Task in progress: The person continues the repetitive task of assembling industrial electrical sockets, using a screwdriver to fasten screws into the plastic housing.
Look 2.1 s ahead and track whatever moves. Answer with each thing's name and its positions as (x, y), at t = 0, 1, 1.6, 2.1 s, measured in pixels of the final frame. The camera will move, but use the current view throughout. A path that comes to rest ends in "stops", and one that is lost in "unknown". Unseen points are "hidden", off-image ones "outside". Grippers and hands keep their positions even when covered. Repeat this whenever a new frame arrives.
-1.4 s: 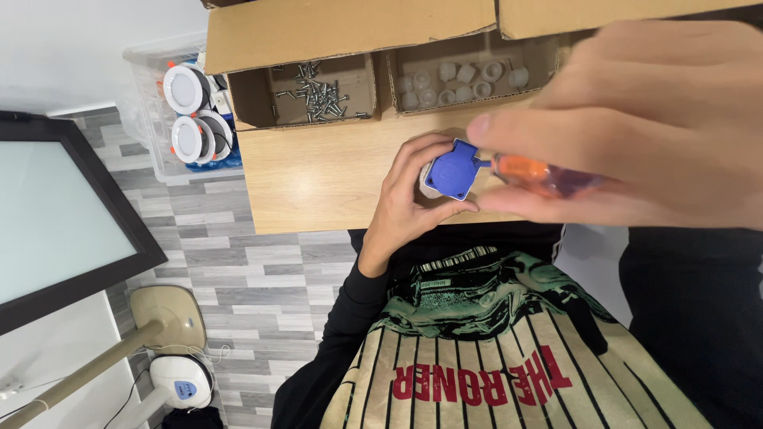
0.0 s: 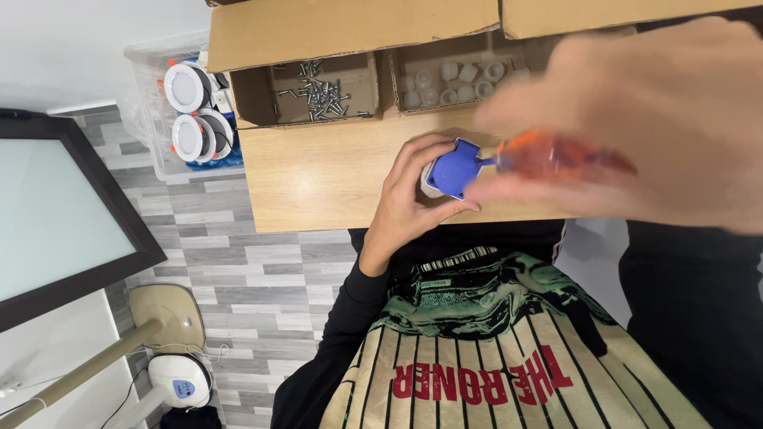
orange-handled screwdriver: (546, 157) hidden (348, 87) (346, 81)

